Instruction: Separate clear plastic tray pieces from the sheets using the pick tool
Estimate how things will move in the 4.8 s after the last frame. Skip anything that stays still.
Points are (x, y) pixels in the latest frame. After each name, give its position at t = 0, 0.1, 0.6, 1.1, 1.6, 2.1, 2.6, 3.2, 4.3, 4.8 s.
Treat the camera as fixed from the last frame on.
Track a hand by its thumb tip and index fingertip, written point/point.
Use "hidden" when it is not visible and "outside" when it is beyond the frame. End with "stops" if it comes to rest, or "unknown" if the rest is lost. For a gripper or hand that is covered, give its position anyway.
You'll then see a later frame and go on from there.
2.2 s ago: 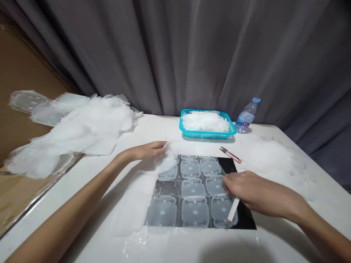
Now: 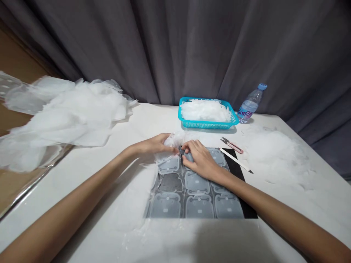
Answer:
left hand: (179, 152)/(179, 148) (180, 152)/(179, 148) (179, 153)/(180, 149) (178, 152)/(178, 148) (183, 150)/(179, 150) (180, 153)/(176, 153) (183, 143)/(181, 146) (186, 142)/(183, 142) (182, 144)/(182, 143) (182, 141)/(180, 145)
right hand: (185, 156)/(183, 152) (185, 154)/(184, 151) (185, 150)/(184, 152) (185, 148)/(184, 150) (184, 149)/(182, 152) (185, 149)/(185, 152) (185, 145)/(185, 135) (184, 144)/(182, 141) (184, 143)/(183, 143) (191, 138)/(189, 142)

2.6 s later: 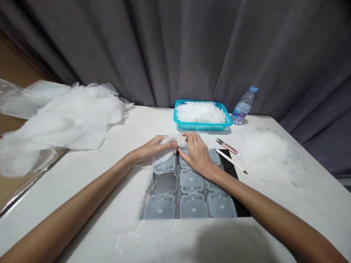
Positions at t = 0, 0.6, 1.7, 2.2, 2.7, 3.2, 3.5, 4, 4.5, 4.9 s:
left hand: (179, 145)/(177, 148) (181, 145)/(179, 144) (177, 146)/(177, 145) (177, 143)/(176, 147) (180, 141)/(174, 149) (175, 145)/(169, 151) (172, 135)/(171, 142) (180, 159)/(179, 158) (182, 162)/(181, 159) (181, 163)/(179, 164)
right hand: (181, 147)/(181, 137) (180, 146)/(178, 143) (180, 145)/(179, 145) (187, 140)/(185, 144) (182, 144)/(182, 147) (186, 141)/(187, 144) (186, 140)/(186, 141) (183, 149)/(180, 154) (184, 162)/(183, 163) (184, 162)/(184, 163)

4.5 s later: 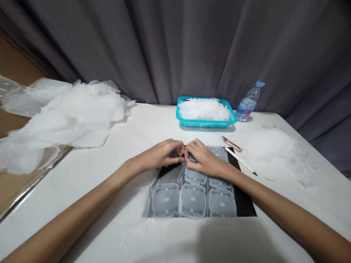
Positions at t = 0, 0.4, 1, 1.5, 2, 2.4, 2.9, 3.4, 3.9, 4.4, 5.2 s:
large clear plastic tray sheet: (167, 181) (167, 182) (167, 179) (168, 181) (168, 179) (168, 184) (168, 186) (167, 188) stops
smaller clear plastic tray sheet section: (208, 183) (208, 184) (209, 181) (212, 181) (211, 180) (212, 182) (211, 191) (212, 193) (211, 193) (213, 189) (213, 190)
left hand: (185, 160)/(184, 157) (185, 161)/(182, 162) (183, 164)/(180, 164) (187, 165)/(185, 163) (180, 172)/(178, 174) (185, 183)/(185, 181) (186, 182)/(183, 181) (183, 183)/(182, 186) (183, 181)/(176, 178) (185, 181)/(181, 182) (181, 184)/(182, 185)
right hand: (187, 159)/(187, 160) (187, 159)/(187, 160) (192, 154)/(192, 156) (191, 163)/(191, 162) (192, 158)/(193, 161) (192, 162)/(190, 167) (190, 180)/(190, 182) (190, 180)/(191, 184) (192, 181)/(197, 185) (192, 177)/(193, 180) (189, 182)/(191, 184)

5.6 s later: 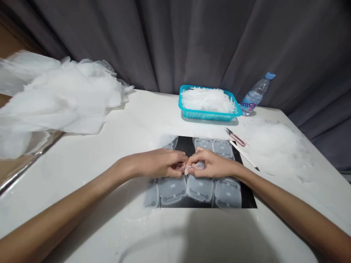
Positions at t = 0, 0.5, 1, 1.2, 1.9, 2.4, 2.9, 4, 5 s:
large clear plastic tray sheet: (168, 181) (169, 179) (170, 179) (170, 178) (169, 178) (170, 178) (171, 182) (167, 190) (164, 173)
smaller clear plastic tray sheet section: (214, 180) (214, 180) (214, 180) (214, 180) (215, 180) (216, 180) (218, 185) (218, 180) (220, 172)
left hand: (180, 174)/(178, 172) (178, 175)/(177, 169) (178, 174)/(175, 173) (178, 175)/(174, 172) (192, 176)/(185, 176) (183, 178)/(179, 180) (188, 184)/(190, 181) (190, 193)/(184, 187) (172, 141)/(170, 131)
right hand: (191, 173)/(186, 175) (187, 174)/(189, 176) (193, 172)/(197, 173) (195, 173)/(199, 174) (192, 173)/(196, 174) (197, 171)/(202, 172) (195, 173)/(196, 183) (196, 183)/(196, 187) (189, 181)/(191, 182)

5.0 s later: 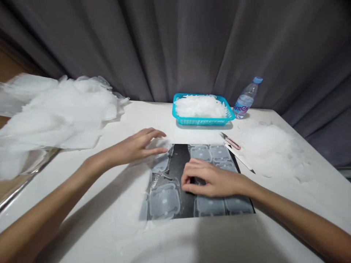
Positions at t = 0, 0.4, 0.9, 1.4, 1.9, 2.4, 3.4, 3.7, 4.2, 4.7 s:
large clear plastic tray sheet: (160, 185) (159, 184) (159, 184) (159, 183) (156, 188) (156, 188) (156, 188) (152, 191) (166, 190) (169, 186)
smaller clear plastic tray sheet section: (217, 179) (217, 180) (217, 180) (217, 181) (217, 181) (215, 186) (78, 133) (87, 156) stops
left hand: (168, 152)/(166, 140) (167, 152)/(152, 151) (165, 142)/(163, 132) (175, 144)/(172, 149) (139, 126)/(141, 123) (195, 152)/(193, 160) (90, 114)/(104, 108) (140, 141)/(138, 138) (170, 148)/(162, 153) (167, 138)/(161, 132)
right hand: (185, 191)/(187, 192) (184, 178)/(183, 176) (184, 171)/(180, 158) (188, 163)/(185, 153) (196, 156)/(198, 155) (199, 147)/(204, 155) (165, 230)/(169, 203) (176, 214)/(180, 217) (204, 248)/(207, 251) (207, 219)/(212, 223)

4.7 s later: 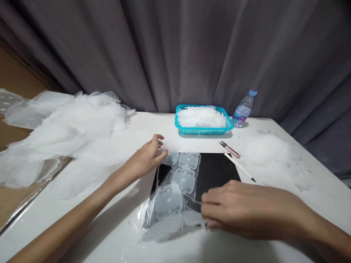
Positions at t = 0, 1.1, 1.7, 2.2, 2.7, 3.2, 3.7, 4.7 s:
white pick tool: (240, 167) (240, 167) (240, 167) (235, 162) (240, 168) (232, 153) (227, 157) (227, 169)
large clear plastic tray sheet: (173, 192) (186, 188) (188, 192) (194, 195) stops
left hand: (170, 147)/(165, 141) (186, 153)/(188, 154) (195, 169)/(195, 158) (198, 172)/(202, 167) (199, 188)/(207, 174) stops
right hand: (208, 224)/(214, 228) (213, 260)/(218, 262) (214, 225)/(225, 235) (234, 164)/(240, 161) (234, 163)/(244, 168) (227, 150)/(230, 152) (210, 164)/(209, 163) (211, 173)/(207, 173)

